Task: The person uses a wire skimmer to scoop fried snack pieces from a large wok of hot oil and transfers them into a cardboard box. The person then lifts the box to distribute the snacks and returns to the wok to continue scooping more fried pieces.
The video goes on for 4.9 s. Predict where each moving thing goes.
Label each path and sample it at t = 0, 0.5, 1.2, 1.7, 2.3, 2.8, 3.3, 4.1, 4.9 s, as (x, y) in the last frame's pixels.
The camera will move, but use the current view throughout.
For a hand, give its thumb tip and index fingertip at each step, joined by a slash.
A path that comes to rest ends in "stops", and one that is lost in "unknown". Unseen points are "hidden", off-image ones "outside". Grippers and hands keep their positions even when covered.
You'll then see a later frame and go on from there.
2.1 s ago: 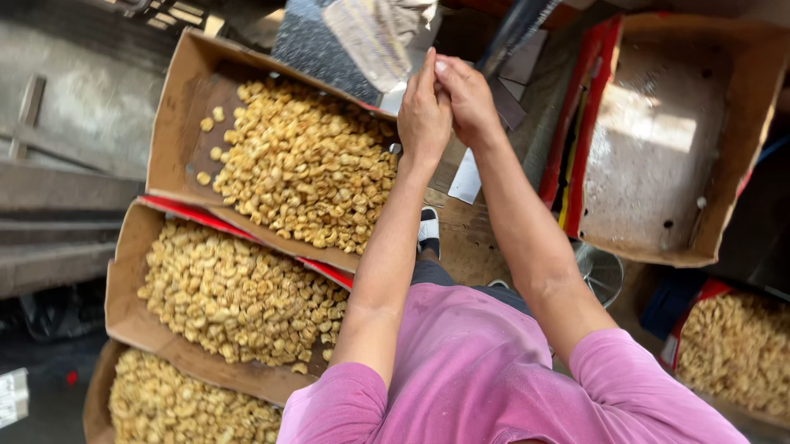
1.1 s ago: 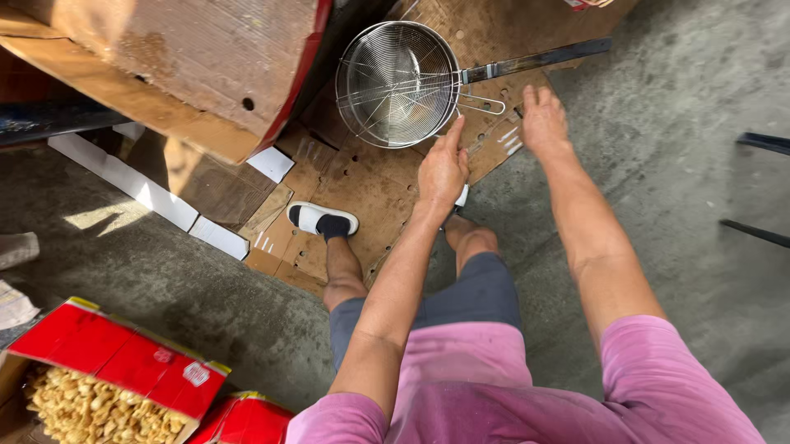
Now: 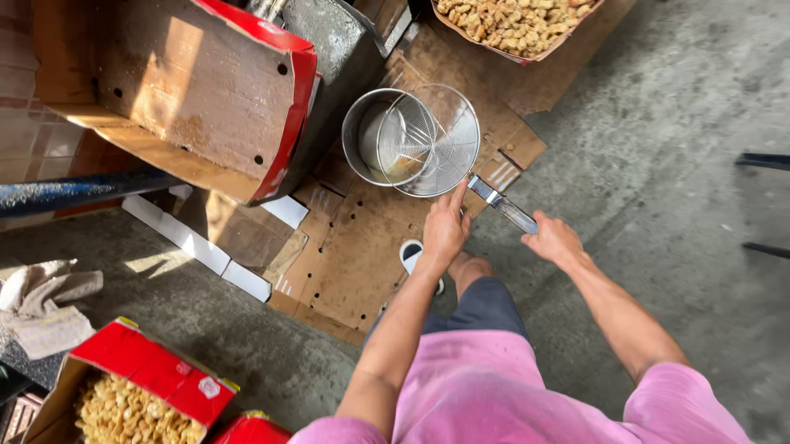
long-handled wire skimmer: (469, 180) (570, 141) outside outside outside outside outside outside outside
left hand: (469, 216)/(463, 178) (502, 212)/(501, 167) (497, 90)/(499, 50) outside outside outside outside outside outside
right hand: (525, 240)/(538, 224) (588, 251)/(601, 216) (681, 74)/(706, 24) outside outside outside outside outside outside

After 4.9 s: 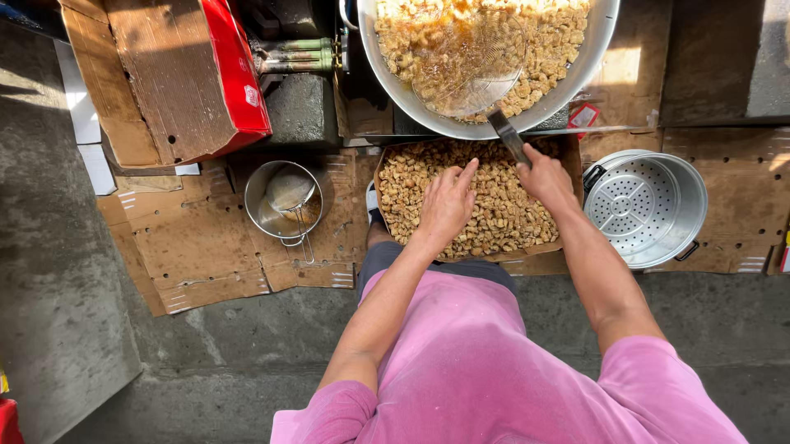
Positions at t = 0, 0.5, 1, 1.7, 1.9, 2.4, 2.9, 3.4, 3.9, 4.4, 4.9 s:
long-handled wire skimmer: (494, 112) (534, 131) (555, 81) (521, 76) (501, 95) (482, 105) (489, 108) (547, 125) (547, 75) (508, 102) (491, 102)
left hand: (472, 195)/(474, 160) (476, 202)/(481, 167) (463, 203)/(471, 169) (470, 192)/(477, 155) (476, 190)/(480, 152) (481, 190)/(485, 152) (483, 194)/(489, 157) (479, 201)/(489, 163) (476, 196)/(484, 159) (478, 192)/(484, 154) (484, 188)/(489, 150)
right hand: (530, 173)/(537, 150) (553, 191)/(565, 169) (540, 143)/(553, 129) (533, 143)/(543, 125) (523, 153)/(535, 135) (517, 166)/(523, 143) (523, 171)/(532, 146) (549, 177)/(563, 161) (541, 145)/(553, 133) (519, 160)/(531, 143) (518, 157)/(526, 136)

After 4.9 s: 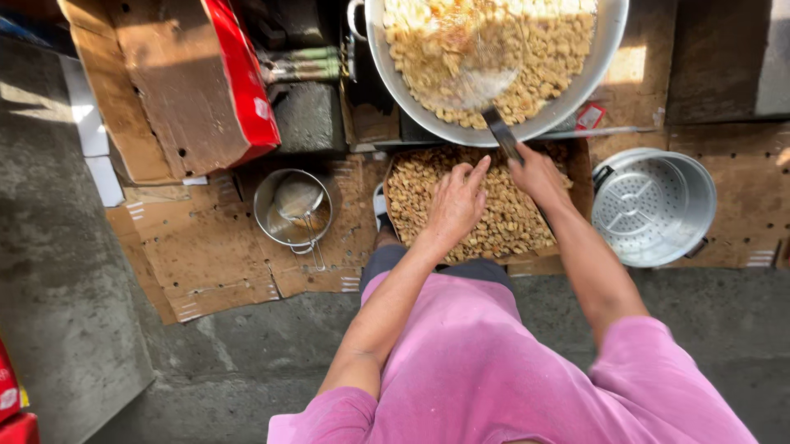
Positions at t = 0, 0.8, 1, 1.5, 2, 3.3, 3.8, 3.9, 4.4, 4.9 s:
long-handled wire skimmer: (486, 109) (535, 105) (535, 108) (519, 70) (473, 85) (522, 116) (524, 106) (532, 91) (545, 23) (485, 4)
left hand: (483, 194)/(487, 157) (485, 199)/(492, 162) (480, 202)/(489, 164) (451, 184)/(454, 145) (457, 171)/(459, 133) (486, 198)/(480, 160) (515, 192)/(502, 155) (516, 188)/(504, 152) (521, 174)/(504, 137) (527, 149)/(498, 120)
right hand: (514, 161)/(521, 141) (552, 169)/(566, 149) (542, 162)/(557, 145) (517, 130)/(529, 118) (493, 140)/(505, 121) (559, 166)/(563, 146) (567, 153)/(571, 128) (572, 143)/(579, 122) (574, 78)/(584, 56) (530, 48)/(530, 29)

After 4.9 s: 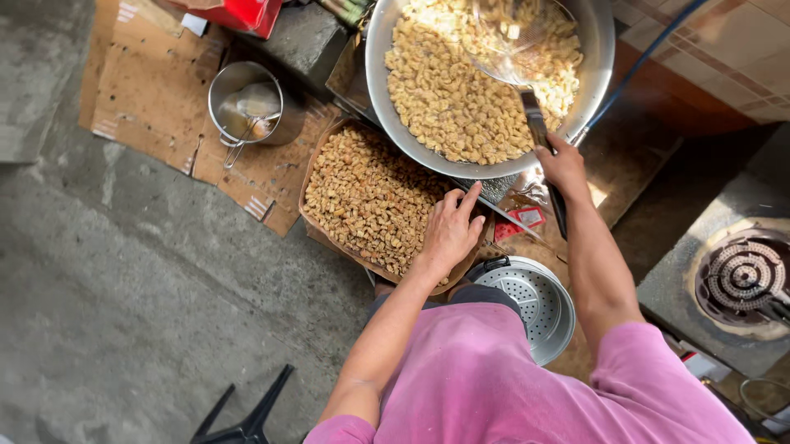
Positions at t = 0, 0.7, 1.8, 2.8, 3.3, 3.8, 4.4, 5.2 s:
long-handled wire skimmer: (526, 90) (461, 110) (518, 150) (555, 54) (508, 105) (490, 107) (568, 48) (546, 78)
left hand: (481, 220)/(476, 183) (449, 213)/(439, 176) (445, 213)/(437, 173) (459, 210)/(447, 171) (456, 215)/(446, 177) (455, 218)/(447, 179) (477, 193)/(465, 154) (479, 196)/(465, 156)
right hand: (534, 147)/(543, 134) (495, 160)/(497, 147) (546, 197)/(556, 173) (555, 136)/(569, 130) (507, 172)/(513, 172) (504, 180)/(506, 185) (594, 127)/(616, 122) (581, 144)/(597, 144)

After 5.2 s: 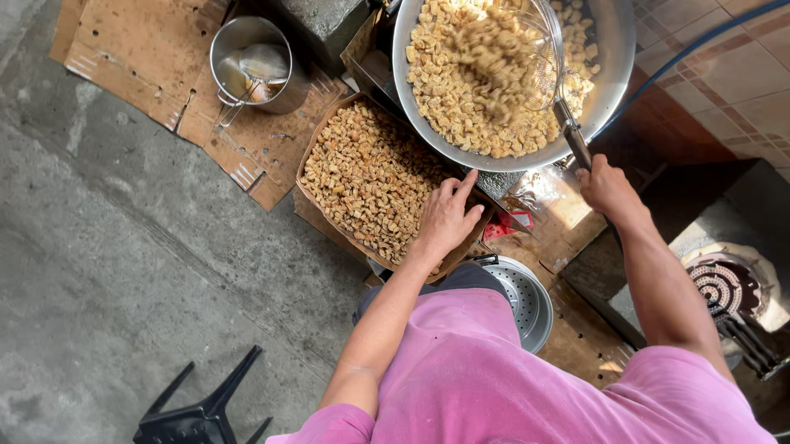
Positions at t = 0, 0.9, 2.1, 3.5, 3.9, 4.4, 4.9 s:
long-handled wire skimmer: (558, 101) (563, 101) (538, 136) (521, 159) (513, 125) (518, 141) (527, 182)
left hand: (480, 210)/(472, 169) (476, 216)/(470, 177) (466, 245)/(468, 206) (416, 223)/(433, 188) (412, 206)/(431, 174) (405, 215)/(420, 180) (406, 221)/(427, 189)
right hand: (581, 171)/(595, 173) (556, 175)/(571, 179) (514, 203)/(516, 209) (471, 182)/(466, 191) (459, 180)/(463, 188) (481, 186)/(479, 196) (460, 213)/(472, 222)

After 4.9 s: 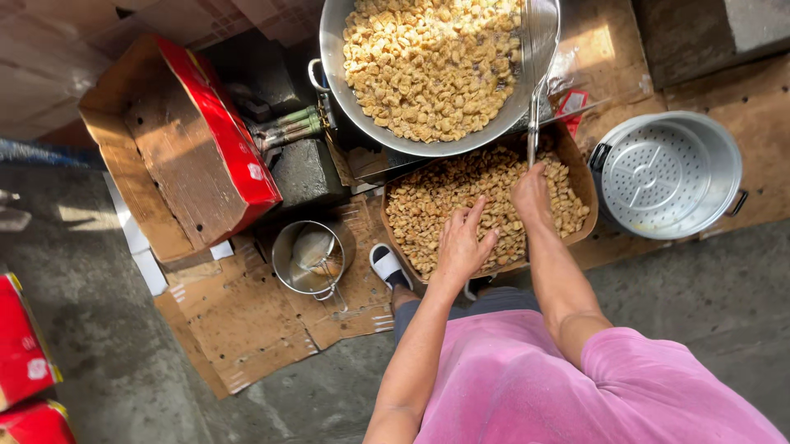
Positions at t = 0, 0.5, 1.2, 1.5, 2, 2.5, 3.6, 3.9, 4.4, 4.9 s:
long-handled wire skimmer: (537, 94) (485, 144) (490, 142) (531, 125) (592, 41) (562, 101) outside outside (569, 36) (552, 56)
left hand: (496, 232)/(481, 196) (439, 254)/(432, 217) (470, 243)/(458, 205) (496, 240)/(478, 204) (532, 240)/(507, 207) (548, 226)/(527, 190) (571, 205)/(535, 179) (580, 207)/(541, 183) (569, 195)/(529, 173) (598, 210)/(558, 184)
right hand: (521, 173)/(537, 167) (453, 191)/(455, 199) (491, 207)/(493, 216) (550, 178)/(557, 183) (603, 108)/(620, 100) (597, 162)/(610, 160) (624, 22)/(642, 7) (586, 20)/(586, 2) (649, 70)/(664, 60) (600, 97)/(610, 94)

